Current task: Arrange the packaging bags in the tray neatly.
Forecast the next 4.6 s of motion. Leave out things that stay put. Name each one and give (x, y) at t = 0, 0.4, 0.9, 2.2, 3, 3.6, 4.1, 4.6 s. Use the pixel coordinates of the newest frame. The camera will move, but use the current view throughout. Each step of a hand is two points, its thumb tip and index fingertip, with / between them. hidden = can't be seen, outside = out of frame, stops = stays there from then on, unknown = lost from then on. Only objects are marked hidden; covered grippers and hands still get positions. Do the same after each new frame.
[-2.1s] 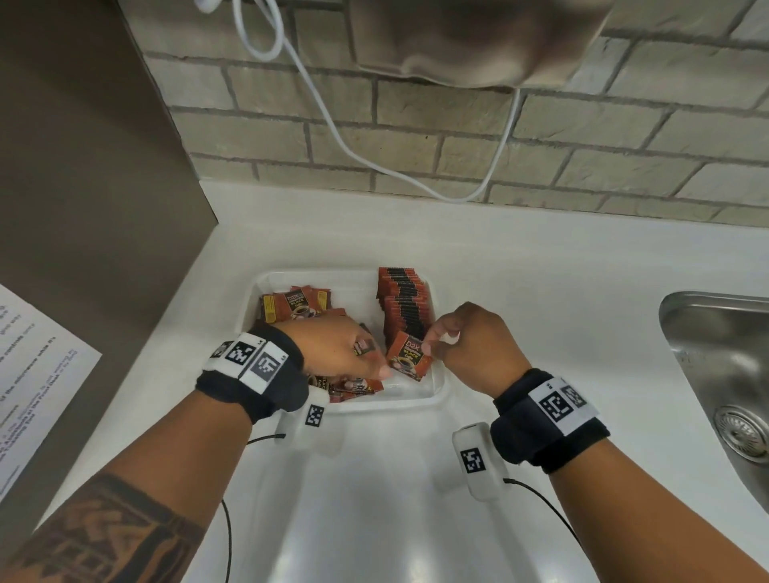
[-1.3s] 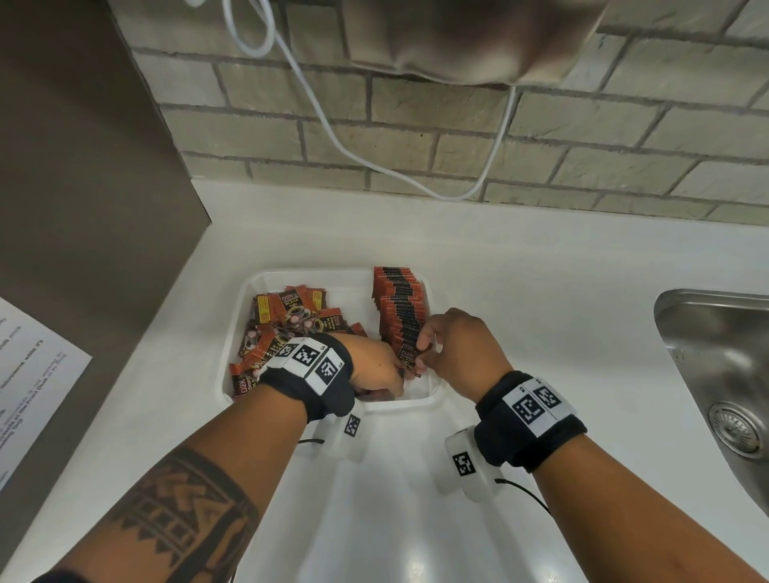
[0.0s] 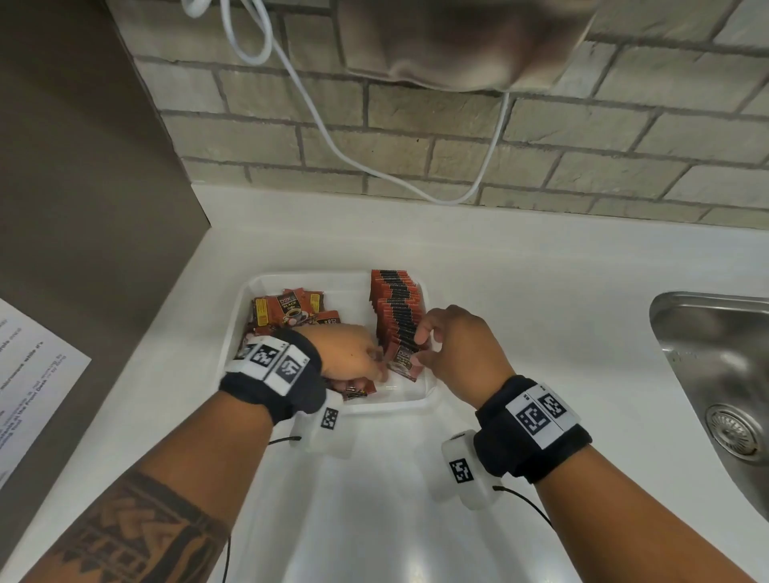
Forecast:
bunch of orange sachets: (315, 320) (328, 352) (306, 345) (295, 357) (247, 301) (243, 291) (233, 293) (216, 294)
left hand: (386, 374)/(375, 383) (338, 374)/(341, 334) (340, 379)/(364, 321) (328, 380)/(346, 346) (317, 313)/(319, 296) (313, 299)/(313, 283) (310, 301)/(310, 284) (304, 301)/(305, 286)
right hand: (419, 355)/(419, 343) (370, 382)/(371, 388) (350, 391)/(356, 403) (356, 391)/(358, 391) (313, 379)/(328, 372) (313, 377)/(324, 361) (300, 363)/(327, 342) (324, 346)/(334, 322)

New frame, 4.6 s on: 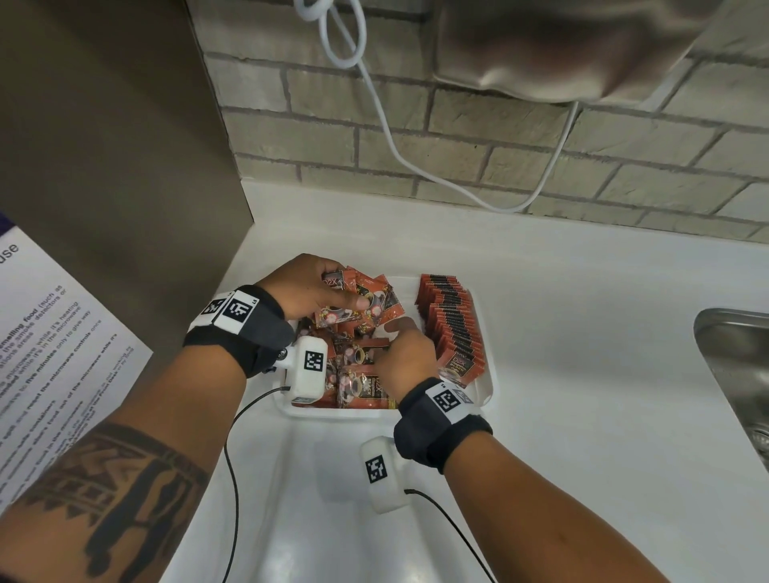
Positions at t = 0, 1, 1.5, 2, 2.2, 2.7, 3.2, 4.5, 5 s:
bunch of orange sachets: (362, 303) (358, 299) (374, 282) (404, 287) (407, 283) (390, 307) (370, 296) (364, 294) (379, 313)
small stack of orange sachets: hidden (398, 327) (441, 280) (467, 280) (478, 286) (445, 272) (426, 302) (433, 295) (429, 286)
left hand: (368, 304)/(365, 289) (374, 295)/(359, 285) (381, 276)/(381, 270) (420, 267)/(413, 265) (418, 264)/(410, 264) (412, 297)/(405, 279) (398, 276)/(397, 260) (390, 269)/(389, 262) (384, 282)/(390, 282)
right hand: (379, 349)/(387, 325) (399, 327)/(401, 327) (427, 274)/(424, 268) (438, 283)/(433, 266) (460, 286)/(454, 253) (422, 276)/(422, 259) (405, 325)/(395, 302) (403, 310)/(398, 269) (402, 300)/(409, 269)

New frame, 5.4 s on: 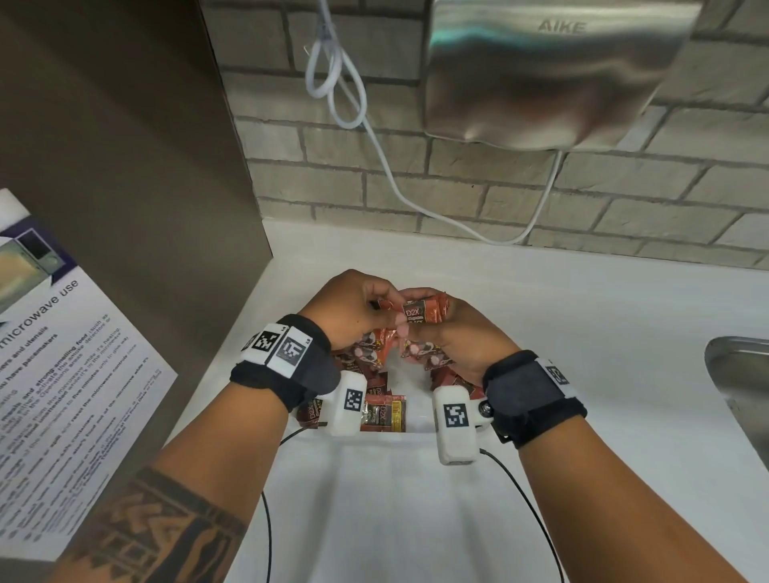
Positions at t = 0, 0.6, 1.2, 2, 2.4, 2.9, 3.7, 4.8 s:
bunch of orange sachets: (375, 341) (406, 322) (431, 318) (431, 331) (430, 333) (413, 315) (407, 313) (383, 355)
small stack of orange sachets: (425, 322) (429, 303) hidden hidden hidden hidden hidden hidden
left hand: (404, 317)/(405, 309) (381, 298)/(405, 267) (429, 354)/(424, 267) (436, 371)/(453, 279) (436, 376)/(448, 291) (427, 355)/(423, 266) (428, 316)/(432, 289) (401, 348)/(401, 342)
right hand: (398, 332)/(397, 302) (396, 324)/(404, 289) (409, 318)/(396, 317) (401, 334)/(388, 316) (408, 330)/(397, 320) (406, 314)/(406, 313) (433, 310)/(440, 284) (421, 298)/(421, 305)

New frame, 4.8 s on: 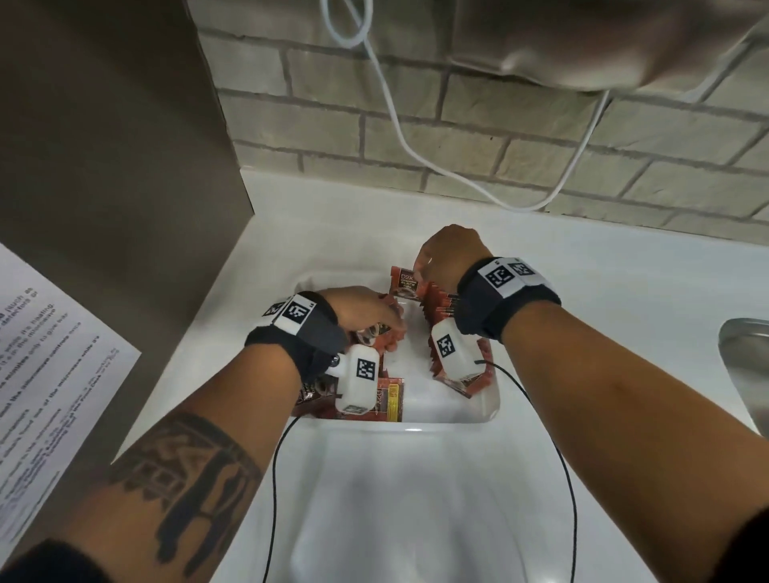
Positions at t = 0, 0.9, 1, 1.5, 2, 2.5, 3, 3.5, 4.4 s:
bunch of orange sachets: (380, 333) (395, 324) (394, 325) (392, 290) (361, 324) (386, 333) (390, 330) (391, 329) (387, 289)
left hand: (401, 327)/(400, 318) (418, 316)/(410, 328) (415, 316)/(412, 326) (414, 287)/(417, 281) (382, 324)/(377, 334) (409, 318)/(396, 329) (413, 319)/(400, 331) (413, 319)/(403, 317) (416, 295)/(416, 279)
right hand: (425, 270)/(424, 278) (416, 274)/(413, 260) (419, 265)/(416, 255) (406, 282)/(411, 271) (428, 253)/(423, 258) (420, 276)/(422, 282) (419, 274)/(411, 276) (419, 280)/(413, 275) (416, 273)/(420, 269)

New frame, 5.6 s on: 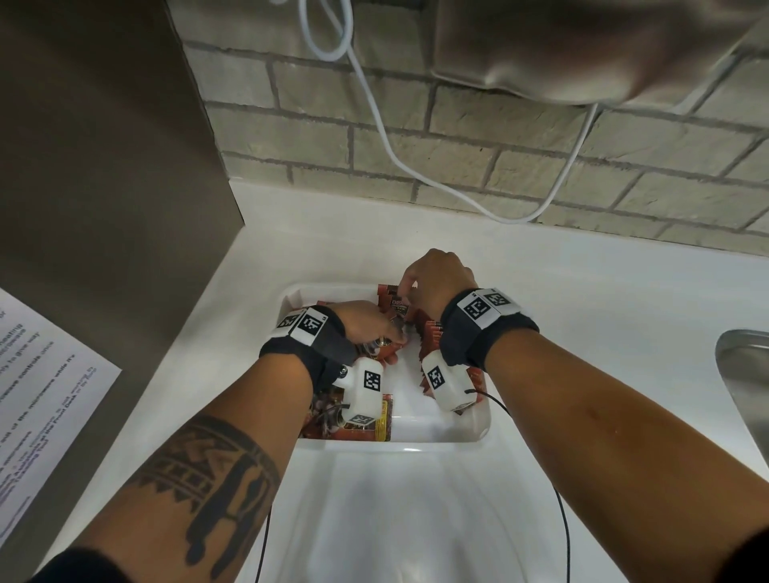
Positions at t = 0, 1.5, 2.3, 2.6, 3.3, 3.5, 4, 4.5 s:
bunch of orange sachets: (382, 345) (358, 299) (375, 350) (379, 350) (378, 346) (379, 319) (351, 338) (374, 351)
orange sachet: hidden (400, 282) (395, 305) (394, 304) (397, 305) hidden hidden hidden
orange sachet: hidden hidden hidden hidden hidden (384, 303) (401, 308) (397, 306)
left hand: (407, 340)/(396, 352) (395, 297)/(387, 299) (402, 343)/(388, 352) (405, 342)/(391, 352) (396, 339)/(388, 335) (391, 332)/(396, 328) (391, 342)/(371, 345) (407, 352)/(388, 353)
right hand: (414, 289)/(406, 295) (420, 275)/(419, 272) (412, 292)/(413, 293) (414, 296)/(412, 294) (421, 286)/(412, 289) (401, 298)/(406, 293) (428, 285)/(414, 294) (417, 293)/(414, 296)

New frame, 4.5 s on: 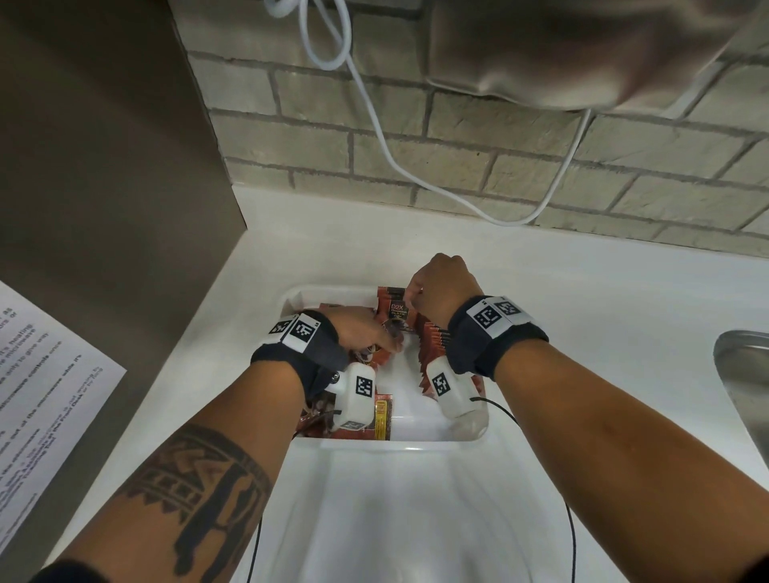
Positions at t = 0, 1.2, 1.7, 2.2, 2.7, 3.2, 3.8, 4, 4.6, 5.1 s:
bunch of orange sachets: (374, 352) (369, 346) (352, 333) (381, 359) (381, 354) stops
left hand: (406, 352)/(388, 354) (392, 347)/(388, 345) (385, 338)/(366, 341) (402, 357)/(393, 361) (405, 348)/(397, 351) (406, 347)/(399, 348) (411, 345)/(401, 349) (410, 344)/(400, 350) (402, 346)/(396, 348) (402, 346)/(397, 349)

